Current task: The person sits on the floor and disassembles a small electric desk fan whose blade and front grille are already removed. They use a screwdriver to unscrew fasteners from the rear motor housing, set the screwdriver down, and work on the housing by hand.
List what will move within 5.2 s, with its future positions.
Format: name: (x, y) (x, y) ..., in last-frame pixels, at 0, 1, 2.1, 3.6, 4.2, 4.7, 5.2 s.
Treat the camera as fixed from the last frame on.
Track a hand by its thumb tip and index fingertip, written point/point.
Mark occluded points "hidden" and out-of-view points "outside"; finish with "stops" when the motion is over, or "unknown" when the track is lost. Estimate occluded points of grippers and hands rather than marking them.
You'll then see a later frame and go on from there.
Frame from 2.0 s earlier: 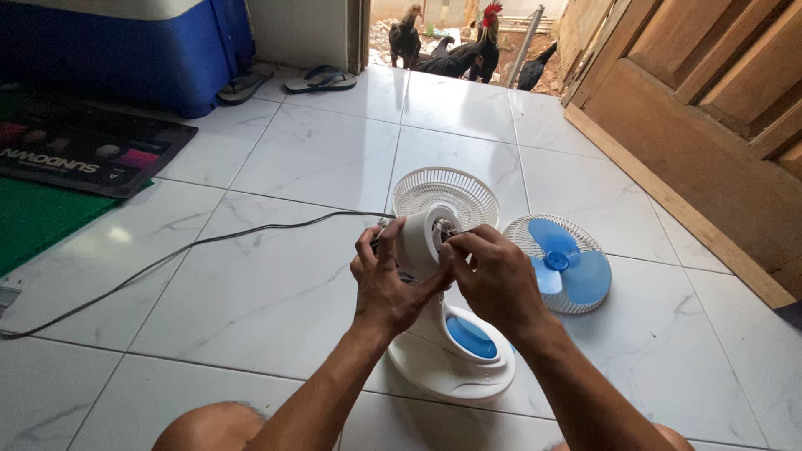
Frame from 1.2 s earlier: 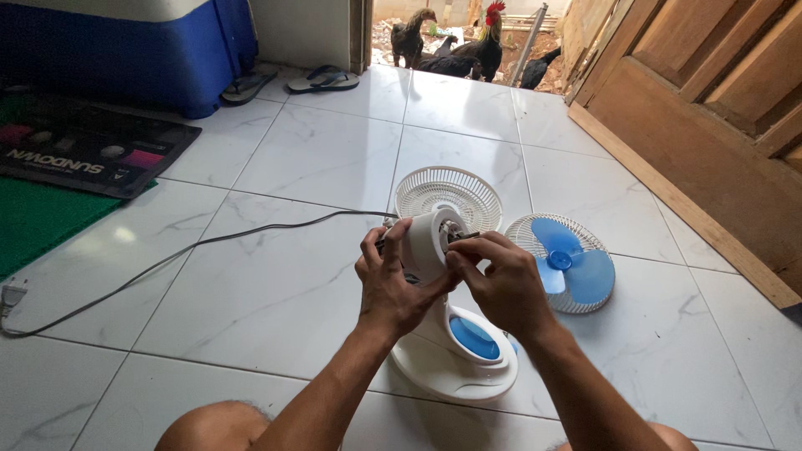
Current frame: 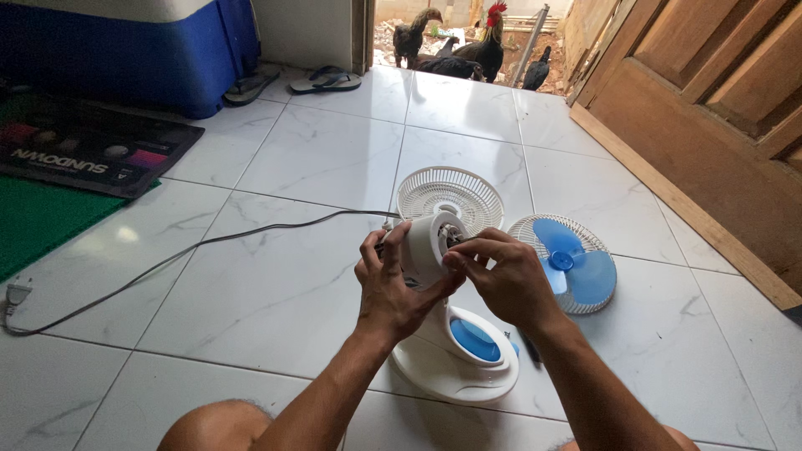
small metal screw: hidden hidden (515, 331) (515, 331) hidden hidden (490, 241)
left hand: (462, 285)/(407, 222) (460, 283)/(406, 222) (448, 301)/(437, 218) (447, 302)/(435, 221) (449, 305)/(441, 224) (450, 305)/(443, 225) (451, 298)/(440, 218)
right hand: (449, 261)/(448, 255) (445, 258)/(450, 254) (524, 271)/(522, 282) (523, 286)/(517, 278) (492, 330)/(492, 325) (507, 336)/(508, 333) (492, 251)/(491, 241)

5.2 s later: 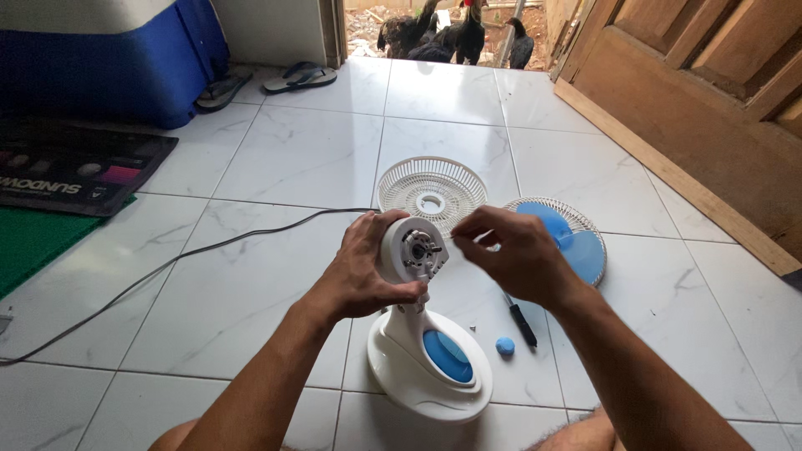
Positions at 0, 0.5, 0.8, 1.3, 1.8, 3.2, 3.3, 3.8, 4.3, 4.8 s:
small metal screw: (451, 237) (432, 251) (431, 251) (424, 248) (424, 251) (426, 250) (428, 250) hidden hidden hidden
left hand: (421, 297)/(407, 215) (428, 306)/(413, 224) (427, 308)/(411, 225) (429, 310)/(407, 224) (429, 314)/(409, 227) (430, 310)/(407, 225) (430, 312)/(408, 225) (430, 312)/(410, 225) (430, 309)/(410, 226) (434, 303)/(412, 217)
right hand: (459, 246)/(458, 235) (442, 254)/(441, 244) (443, 257)/(444, 246) (436, 255)/(438, 244) (438, 260)/(434, 248) (440, 267)/(437, 251) (439, 267)/(435, 249) (439, 258)/(441, 251) (437, 261)/(442, 248) (516, 312)/(524, 303)

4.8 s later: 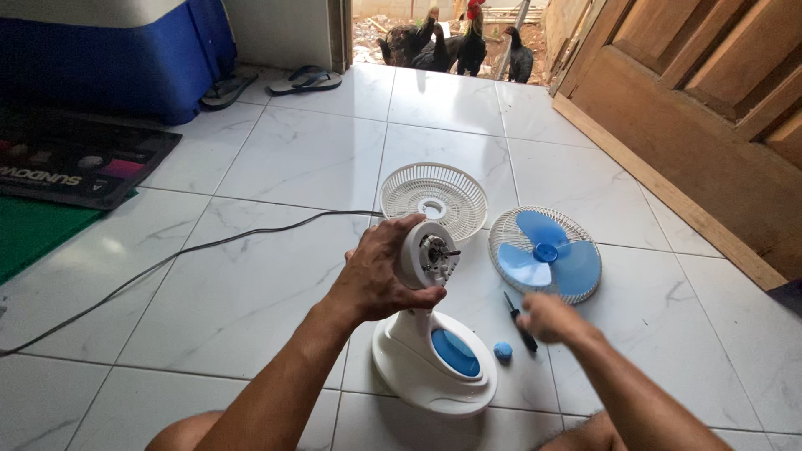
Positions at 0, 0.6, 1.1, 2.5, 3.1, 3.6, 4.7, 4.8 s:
black-handled screwdriver: (520, 322) (519, 255) (504, 260) (477, 271) (490, 254) (483, 252) (493, 260) (503, 259)
right hand: (515, 316)/(523, 307) (517, 269)/(513, 274) (486, 296)/(468, 267) (481, 304)/(460, 278) (469, 250)/(486, 283) (483, 261)/(498, 283) (482, 271)/(496, 290) (475, 251)/(489, 296)

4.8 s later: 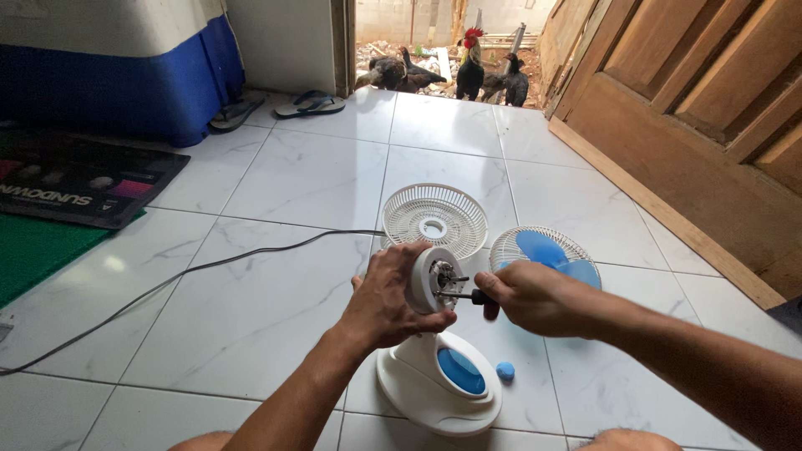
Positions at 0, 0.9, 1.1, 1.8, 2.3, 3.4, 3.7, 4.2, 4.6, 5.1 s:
right hand: (473, 275)/(487, 320) (487, 308)/(487, 293) (478, 294)/(496, 318) (471, 272)/(490, 305) (480, 278)/(498, 316) (483, 300)/(486, 292) (468, 296)/(492, 290) (471, 283)/(488, 316) (471, 318)/(482, 302) (501, 303)/(491, 286)

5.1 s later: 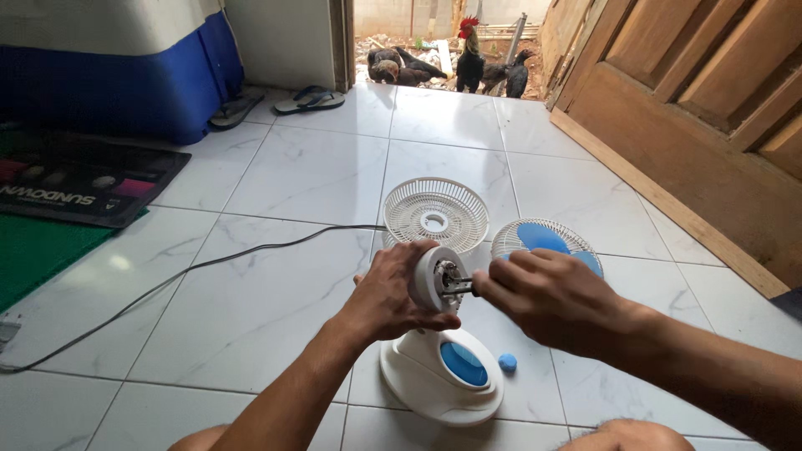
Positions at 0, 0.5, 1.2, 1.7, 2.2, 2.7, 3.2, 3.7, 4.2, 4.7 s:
black-handled screwdriver: (474, 288) (484, 299) (479, 298) (481, 306) (480, 306) (497, 269) (468, 273) (461, 274) (470, 280) (466, 275)
left hand: (458, 335)/(433, 246) (455, 336)/(435, 249) (456, 333)/(434, 247) (455, 334)/(437, 251) (459, 337)/(443, 251) (426, 331)/(411, 247) (427, 331)/(410, 245) (428, 331)/(409, 246) (429, 335)/(411, 247) (432, 336)/(417, 249)
right hand: (501, 297)/(491, 280) (490, 320)/(506, 303) (493, 309)/(499, 298) (481, 330)/(492, 300) (479, 293)/(495, 312) (501, 287)/(495, 267) (476, 294)/(470, 272) (473, 295)/(472, 275) (474, 301)/(479, 288) (483, 288)/(476, 271)

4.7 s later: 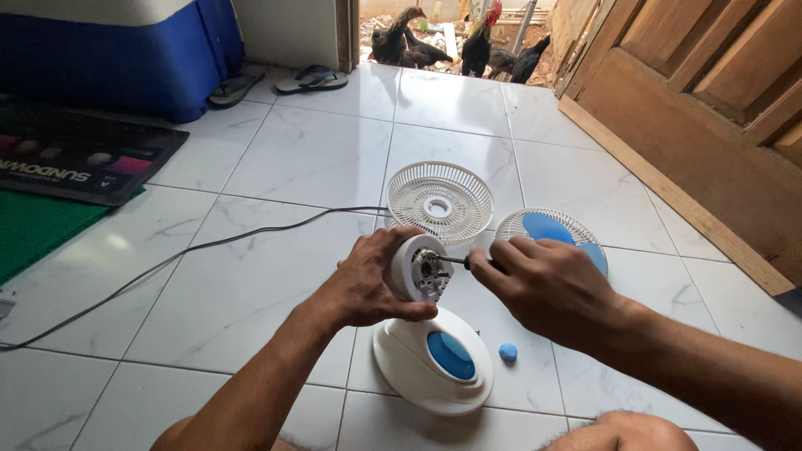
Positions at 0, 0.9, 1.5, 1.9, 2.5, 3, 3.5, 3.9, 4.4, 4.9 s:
black-handled screwdriver: (470, 262) (477, 266) (478, 265) (487, 270) (484, 263) (484, 270) (480, 269) (480, 264) (474, 260) (482, 264)
right hand: (487, 276)/(481, 258) (479, 266)/(500, 253) (493, 290)/(497, 264) (484, 249)/(499, 286) (483, 242)/(490, 260) (485, 252)/(492, 272) (472, 253)/(483, 290) (487, 278)/(496, 270) (485, 268)/(484, 251) (496, 279)/(502, 266)

